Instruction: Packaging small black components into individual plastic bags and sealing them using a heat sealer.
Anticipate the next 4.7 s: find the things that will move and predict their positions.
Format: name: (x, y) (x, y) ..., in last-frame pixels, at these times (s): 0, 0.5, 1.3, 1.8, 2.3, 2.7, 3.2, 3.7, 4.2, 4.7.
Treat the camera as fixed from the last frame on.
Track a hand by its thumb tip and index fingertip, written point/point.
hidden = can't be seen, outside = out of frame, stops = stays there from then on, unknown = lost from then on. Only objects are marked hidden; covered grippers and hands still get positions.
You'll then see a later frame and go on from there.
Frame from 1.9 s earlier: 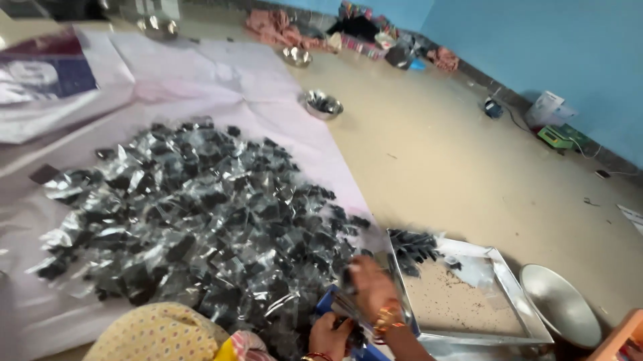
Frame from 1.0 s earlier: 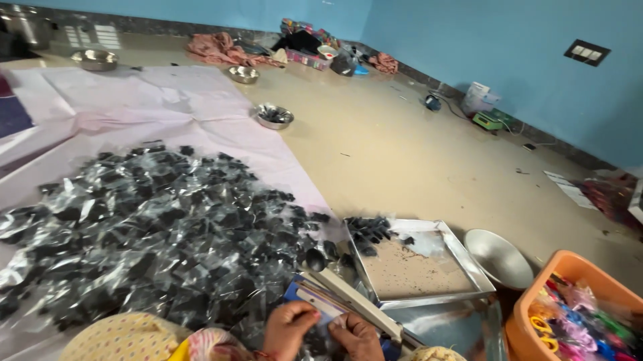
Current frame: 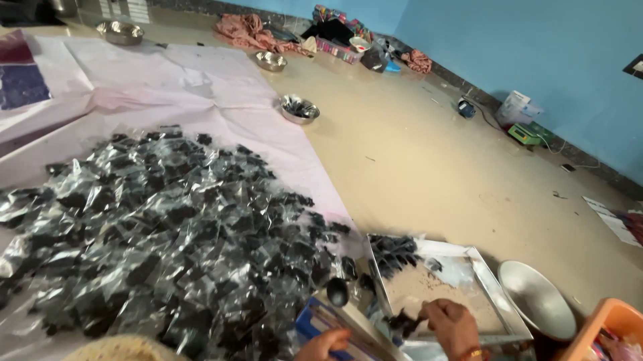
blue heat sealer with black-knobbed lever: (357, 329) (357, 329) (357, 329) (357, 329) (357, 329) (353, 344) (338, 330) (338, 332) (364, 332) (364, 332)
clear bag of black components: (404, 323) outside outside (346, 353) (341, 356) (337, 357) (340, 353) (336, 350) (330, 352) outside
left hand: (344, 352)/(344, 332) (357, 360)/(363, 350) (357, 354)/(357, 351) (341, 346)/(340, 339) (336, 347)/(334, 350) (341, 342)/(338, 346) (344, 334)/(335, 340) (344, 333)/(331, 346) (337, 343)/(335, 344) outside/(338, 359)
right hand: (428, 305)/(425, 313) outside/(384, 350) outside/(362, 356) (356, 357)/(355, 347) (356, 354)/(355, 353) (335, 280)/(331, 275) (312, 276)/(316, 290) (309, 276)/(314, 284) (383, 295)/(377, 293) outside

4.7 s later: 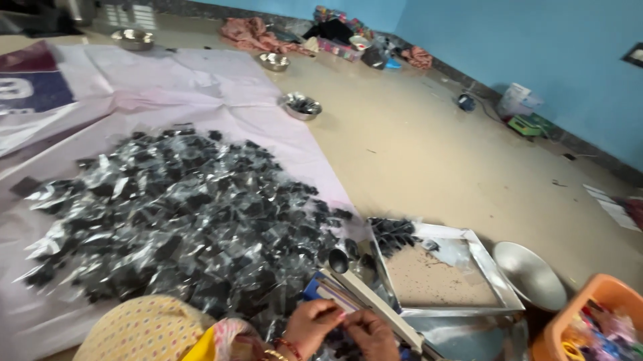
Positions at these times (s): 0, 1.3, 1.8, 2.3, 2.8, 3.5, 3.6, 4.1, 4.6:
blue heat sealer with black-knobbed lever: (372, 304) (372, 304) (372, 304) (372, 304) (353, 289) (342, 291) (342, 292) (343, 300) (372, 284)
clear bag of black components: hidden (416, 267) (362, 315) (353, 321) (342, 313) (341, 309) (342, 309) (340, 316) (356, 323)
right hand: (350, 324)/(348, 320) (433, 262)/(437, 255) (376, 311)/(379, 299) (372, 322)/(375, 312) (330, 243)/(331, 251) (317, 246)/(323, 254) (317, 247)/(324, 256) (323, 251)/(325, 257) (372, 319)/(366, 320)

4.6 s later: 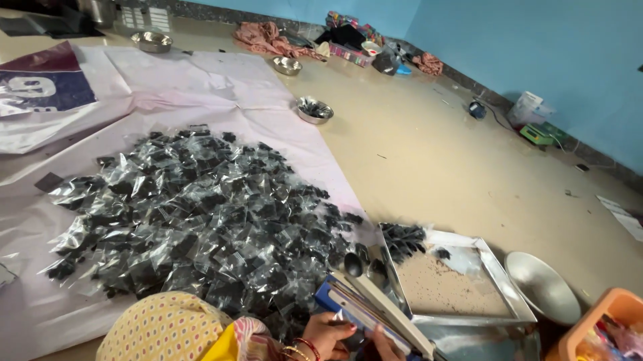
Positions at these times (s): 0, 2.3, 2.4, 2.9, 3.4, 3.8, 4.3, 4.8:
clear bag of black components: hidden (415, 319) (407, 326) (382, 311) (380, 318) (379, 317) (380, 320) (370, 316)
left hand: (353, 327)/(351, 326) (392, 327)/(401, 332) (395, 323)/(397, 324) (384, 314)/(386, 304) (380, 306)/(383, 309) (378, 304)/(384, 307) (376, 305)/(381, 312) (376, 303)/(378, 305)
right hand: (376, 332)/(369, 333) (435, 307)/(437, 313) (423, 313)/(421, 318) (401, 321)/(404, 313) (398, 326)/(387, 316) (400, 304)/(391, 298) (388, 319)/(384, 306) (387, 326)/(384, 320)

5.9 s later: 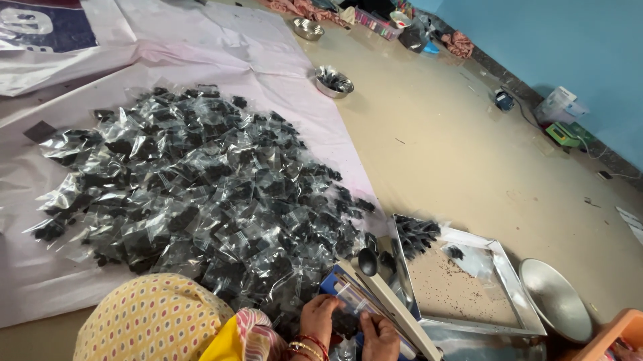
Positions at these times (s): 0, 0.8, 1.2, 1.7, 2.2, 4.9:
blue heat sealer with black-knobbed lever: (392, 307) (372, 299) (359, 296) (361, 291) (374, 299) (388, 285)
clear bag of black components: (454, 253) (454, 253) (454, 253) (454, 253) (454, 253) (403, 305)
left hand: (335, 298)/(342, 304) (357, 306)/(349, 313) (356, 300)/(349, 304) (355, 296)/(346, 300) (354, 301)/(347, 308) (391, 301)/(393, 305)
right hand: (364, 314)/(364, 319) (365, 250)/(359, 245) (344, 249)/(344, 254) (343, 249)/(342, 248) (365, 254)/(364, 239) (417, 310)/(418, 298)

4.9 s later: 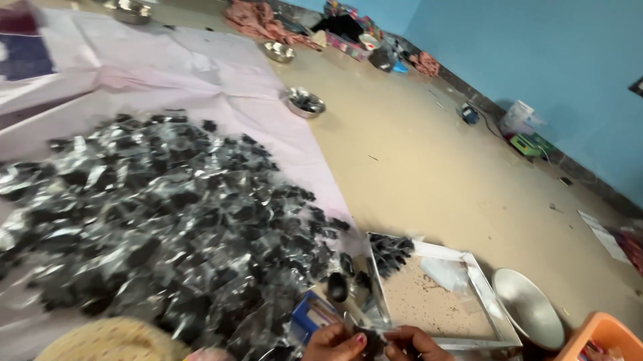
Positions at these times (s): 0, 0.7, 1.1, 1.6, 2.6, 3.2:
blue heat sealer with black-knobbed lever: (352, 315) (352, 315) (352, 315) (349, 331) (333, 318) (331, 322)
clear bag of black components: (372, 341) (359, 352) (343, 349) (329, 356) (334, 346) (330, 347)
left hand: (359, 337)/(362, 340) (353, 341)/(357, 338) (336, 344)/(337, 342) (329, 342)/(324, 343) (335, 327)/(326, 332) (332, 326)/(325, 332)
right hand: (388, 345)/(388, 331) (380, 354)/(383, 345) (360, 346)/(362, 344) (355, 301)/(357, 291) (313, 269)/(315, 275) (312, 274)/(314, 274)

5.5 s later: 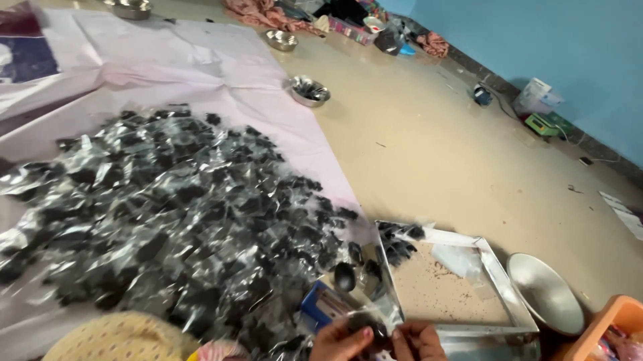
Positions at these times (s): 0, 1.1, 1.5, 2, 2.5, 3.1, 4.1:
blue heat sealer with black-knobbed lever: (360, 301) (360, 301) (358, 321) (340, 311) (338, 308) (340, 315) (378, 326)
clear bag of black components: (370, 323) (349, 346) (338, 342) (342, 335) (339, 332) (337, 339) outside
right hand: (397, 334)/(403, 326) (370, 344)/(384, 327) (349, 267)/(346, 261) (320, 259)/(327, 268) (315, 258)/(321, 266) (325, 263)/(327, 263) (347, 346)/(348, 331)

